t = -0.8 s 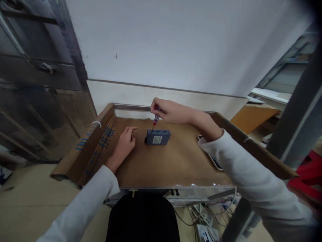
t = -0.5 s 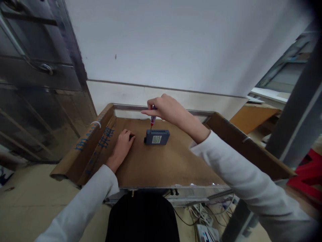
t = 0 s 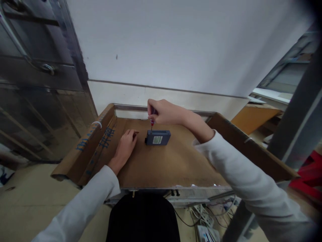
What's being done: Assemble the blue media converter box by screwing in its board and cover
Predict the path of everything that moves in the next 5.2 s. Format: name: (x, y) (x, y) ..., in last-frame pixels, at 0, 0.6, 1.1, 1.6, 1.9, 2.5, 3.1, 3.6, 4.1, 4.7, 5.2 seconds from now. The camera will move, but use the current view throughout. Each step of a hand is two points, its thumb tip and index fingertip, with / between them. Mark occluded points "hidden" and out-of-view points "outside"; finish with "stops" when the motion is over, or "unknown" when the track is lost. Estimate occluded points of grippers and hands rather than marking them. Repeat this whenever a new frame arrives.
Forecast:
red and blue screwdriver: (152, 119) (153, 120) (153, 120) (155, 120) (157, 120) (158, 125) (157, 126) (178, 120) (176, 120) stops
left hand: (136, 136)/(139, 134) (145, 137)/(151, 132) (145, 137)/(151, 132) (145, 137)/(150, 132) (146, 136)/(148, 130) (138, 130)/(139, 127) (140, 129)/(139, 126) (148, 138)/(152, 134) stops
right hand: (153, 118)/(150, 116) (149, 106)/(152, 111) (148, 112)/(154, 116) (154, 115)/(154, 113) (157, 112)/(158, 112) (160, 125)/(163, 125) (157, 126)/(159, 125) (176, 115)/(181, 116) (173, 117)/(176, 116) (169, 112)/(176, 118) (171, 112)/(172, 115)

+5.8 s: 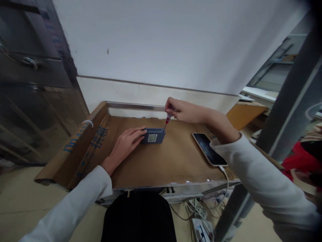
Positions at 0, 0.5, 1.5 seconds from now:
right hand: (168, 112)/(167, 113) (167, 112)/(167, 117) (168, 114)/(177, 118)

